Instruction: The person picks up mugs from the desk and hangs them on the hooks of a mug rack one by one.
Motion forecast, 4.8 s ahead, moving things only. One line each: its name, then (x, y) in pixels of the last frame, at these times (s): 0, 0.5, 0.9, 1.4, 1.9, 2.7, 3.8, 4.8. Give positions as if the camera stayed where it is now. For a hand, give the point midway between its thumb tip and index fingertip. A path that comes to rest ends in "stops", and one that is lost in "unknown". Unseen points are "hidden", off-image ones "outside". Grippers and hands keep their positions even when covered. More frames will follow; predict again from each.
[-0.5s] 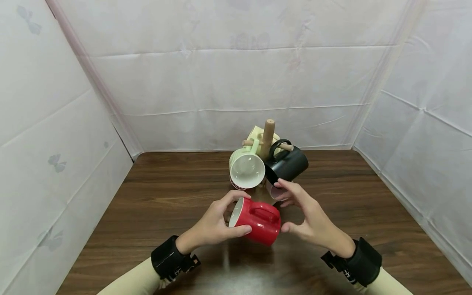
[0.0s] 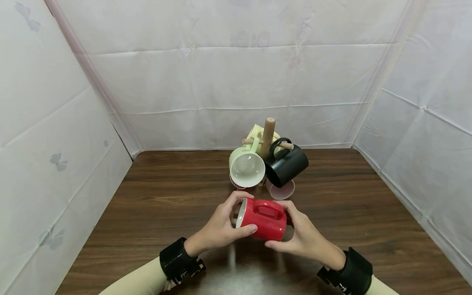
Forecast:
red mug with white interior: (263, 220) (262, 217) (261, 213) (261, 208) (260, 206) (260, 202) stops
left hand: (249, 214) (248, 212) (246, 208) (247, 202) (246, 197) (246, 192) (244, 190) (243, 187)
right hand: (263, 225) (263, 222) (264, 217) (266, 211) (266, 208) (266, 205) (263, 205) (267, 209)

